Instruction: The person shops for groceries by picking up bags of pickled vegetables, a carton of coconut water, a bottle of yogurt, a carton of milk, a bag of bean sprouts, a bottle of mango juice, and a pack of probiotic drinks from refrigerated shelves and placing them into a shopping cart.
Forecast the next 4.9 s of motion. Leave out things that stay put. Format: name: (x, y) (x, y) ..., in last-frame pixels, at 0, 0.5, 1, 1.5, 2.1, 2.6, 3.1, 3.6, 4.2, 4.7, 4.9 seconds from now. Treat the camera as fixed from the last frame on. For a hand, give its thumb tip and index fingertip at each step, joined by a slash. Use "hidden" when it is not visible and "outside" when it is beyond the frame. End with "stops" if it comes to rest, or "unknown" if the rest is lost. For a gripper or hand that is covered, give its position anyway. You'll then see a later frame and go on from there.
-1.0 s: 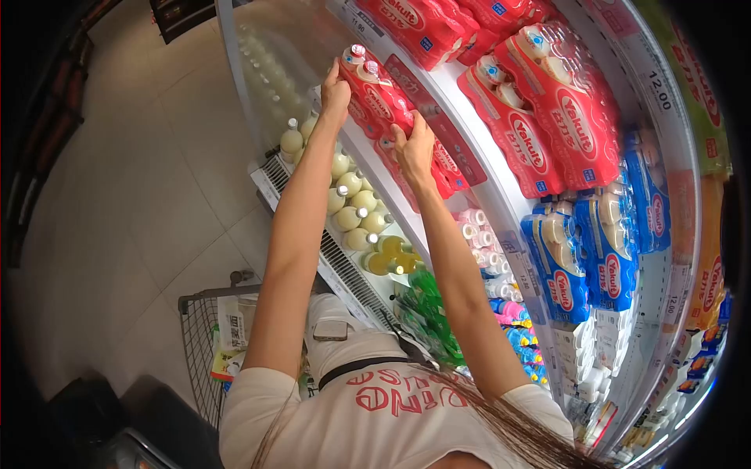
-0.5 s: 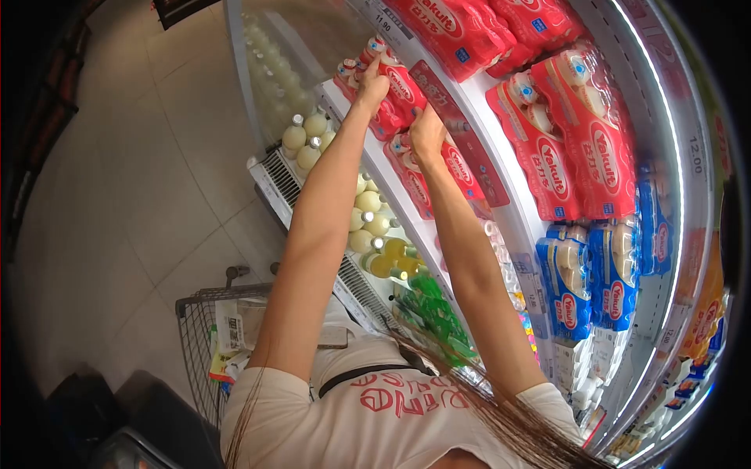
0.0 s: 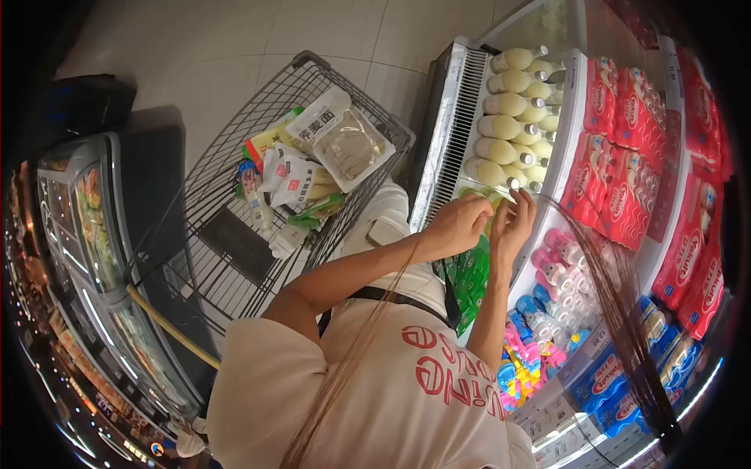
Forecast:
wire shopping cart with yellow handle: (276, 199) (276, 199) (276, 196) (277, 186) (276, 186) (271, 191) (265, 189) (267, 174) (273, 183) (268, 196) (272, 204)
white yogurt bottle with blue label: (255, 193) (255, 193) (254, 194) (255, 194) (252, 191) (246, 227) (267, 228) stops
left hand: (482, 215)/(487, 210) (276, 259)/(269, 256) (270, 227)/(249, 219) (259, 218)/(242, 216) (261, 222)/(241, 211) (233, 237)/(226, 230) (263, 240)/(258, 234) (231, 330)/(225, 321) (251, 375)/(244, 368) (250, 380)/(247, 372) (243, 383)/(239, 374)
right hand: (506, 199)/(514, 190) (326, 299)/(320, 283) (292, 289)/(299, 289) (299, 286)/(303, 285) (296, 294)/(302, 292) (296, 290)/(303, 288) (297, 291)/(305, 289) (289, 306)/(305, 297) (268, 361)/(280, 349) (260, 374)/(264, 363) (253, 380)/(256, 372)

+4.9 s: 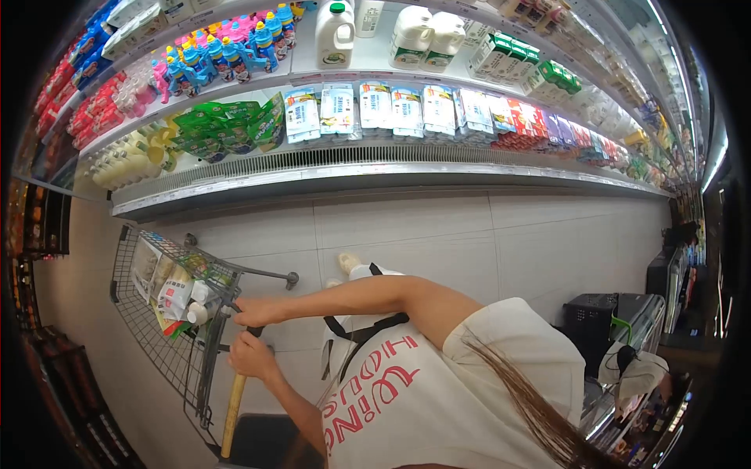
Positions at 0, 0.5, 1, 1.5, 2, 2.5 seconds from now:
wire shopping cart with yellow handle: (182, 307) (180, 333) (197, 347) (205, 398) (200, 414) (223, 435)
left hand: (240, 332)/(247, 338) (260, 331)/(267, 341) (320, 326)/(324, 339) (350, 428)/(334, 434) (343, 451)/(331, 459) (375, 455)/(356, 461)
right hand: (238, 317)/(242, 314) (257, 316)/(260, 314) (308, 305)/(305, 304) (357, 358)/(343, 348) (362, 385)/(372, 371) (384, 400)/(394, 385)

